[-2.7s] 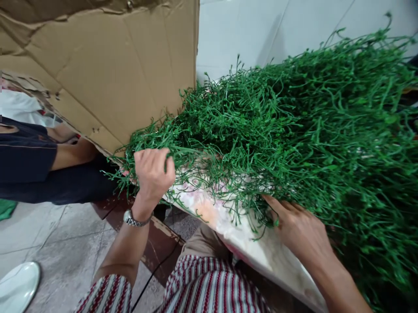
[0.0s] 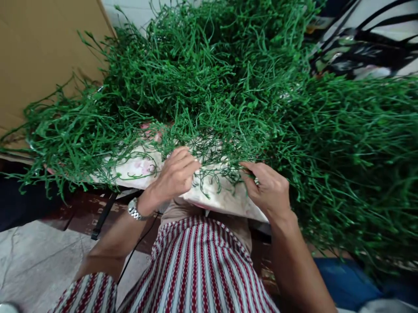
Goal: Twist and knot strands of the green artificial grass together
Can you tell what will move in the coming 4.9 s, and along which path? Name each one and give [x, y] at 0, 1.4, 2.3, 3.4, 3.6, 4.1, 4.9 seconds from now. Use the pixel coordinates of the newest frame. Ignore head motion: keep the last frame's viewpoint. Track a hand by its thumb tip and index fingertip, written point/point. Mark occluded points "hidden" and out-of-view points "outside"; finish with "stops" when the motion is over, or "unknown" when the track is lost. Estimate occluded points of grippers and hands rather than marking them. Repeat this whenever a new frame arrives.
bunch of green artificial grass strands: [219, 180] [219, 180] [229, 199] [235, 211] [236, 213] [229, 219] [238, 203]
left hand: [191, 166]/[199, 168] [192, 174]/[197, 176] [216, 198]/[222, 194] [219, 207]/[223, 207] [221, 209]/[219, 215] [215, 211]/[206, 221] [216, 202]/[222, 206]
right hand: [245, 171]/[240, 165] [252, 167]/[250, 166] [233, 201]/[226, 197] [228, 214]/[226, 208] [228, 215]/[225, 212] [227, 222]/[231, 224] [232, 208]/[228, 198]

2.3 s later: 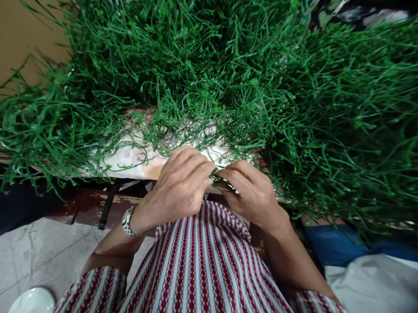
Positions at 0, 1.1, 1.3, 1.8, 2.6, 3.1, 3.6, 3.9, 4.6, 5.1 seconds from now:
bunch of green artificial grass strands: [217, 177] [224, 188] [225, 191] [219, 198] [226, 181] [220, 184] [224, 186] [224, 187] [214, 207] [242, 174]
left hand: [205, 178]/[211, 173] [210, 187]/[214, 187] [212, 189]/[211, 195] [206, 192]/[198, 202] [207, 183]/[213, 186] [206, 181]/[210, 185] [209, 185]/[217, 182] [211, 186]/[213, 187] [193, 203]/[182, 206] [208, 180]/[203, 187]
right hand: [225, 180]/[217, 177] [219, 193]/[216, 187] [219, 194]/[217, 191] [219, 201]/[225, 203] [222, 186]/[218, 178] [209, 190]/[202, 176] [214, 188]/[211, 186] [216, 187]/[213, 188] [220, 209]/[218, 215] [230, 177]/[222, 171]

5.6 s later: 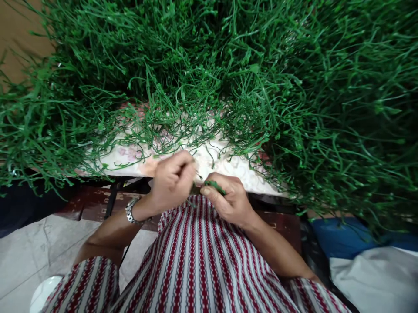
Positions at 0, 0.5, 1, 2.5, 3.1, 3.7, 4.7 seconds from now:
bunch of green artificial grass strands: [212, 186] [236, 181] [194, 159] [213, 224] [260, 196] [204, 170] [202, 195]
left hand: [190, 157]/[184, 169] [193, 147]/[187, 156] [192, 139]/[191, 148] [184, 205]/[184, 219] [180, 182]/[182, 195] [200, 164]/[195, 167] [184, 182]/[185, 196]
right hand: [202, 190]/[210, 199] [224, 176]/[222, 179] [185, 163]/[186, 159] [226, 216]/[227, 227] [249, 197]/[253, 209] [193, 177]/[196, 167] [211, 191]/[207, 196]

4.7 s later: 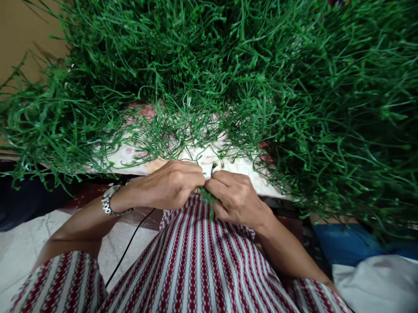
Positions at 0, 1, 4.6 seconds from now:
bunch of green artificial grass strands: [207, 195] [263, 194] hidden
left hand: [191, 182]/[191, 195] [172, 189]/[172, 203] [214, 168]/[220, 173]
right hand: [216, 191]/[212, 196] [250, 191]/[242, 196] unknown

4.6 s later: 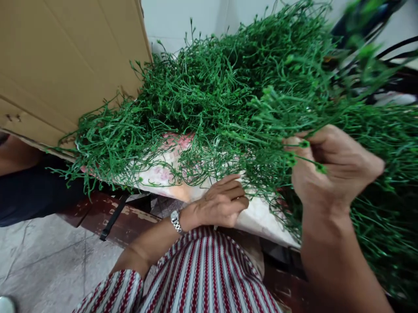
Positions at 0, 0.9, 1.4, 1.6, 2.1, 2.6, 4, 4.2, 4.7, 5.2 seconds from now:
bunch of green artificial grass strands: hidden [222, 193] [254, 208] [251, 211] [246, 217] [239, 214] [246, 211] [243, 229] [224, 229] [238, 214]
left hand: [237, 205]/[241, 210] [224, 182]/[219, 188] [246, 206]/[244, 208] [247, 210]/[244, 212] [240, 214]/[242, 219] [233, 212]/[237, 214] [238, 209]/[241, 216] [231, 220]/[233, 231] [228, 208]/[230, 221] [243, 202]/[245, 198]

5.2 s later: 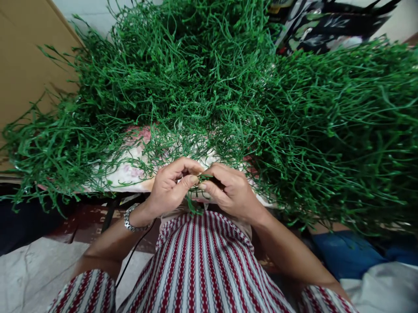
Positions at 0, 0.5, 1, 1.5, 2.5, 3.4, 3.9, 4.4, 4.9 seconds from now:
bunch of green artificial grass strands: [196, 190] [205, 186] [190, 207] [171, 233] [194, 205] [201, 189] [195, 201] [181, 188] [188, 183]
left hand: [198, 177]/[202, 172] [199, 184]/[203, 190] [183, 228]/[188, 239] [171, 208]/[178, 223] [198, 177]/[192, 183] [196, 177]/[197, 181] [182, 166]/[179, 172] [182, 166]/[179, 168] [183, 163]/[179, 165]
right hand: [200, 183]/[203, 184] [202, 189]/[200, 180] [213, 225]/[217, 233] [256, 218]/[249, 220] [196, 194]/[197, 198] [192, 190]/[191, 190] [194, 200]/[193, 200] [243, 171]/[236, 178] [189, 184]/[185, 176]

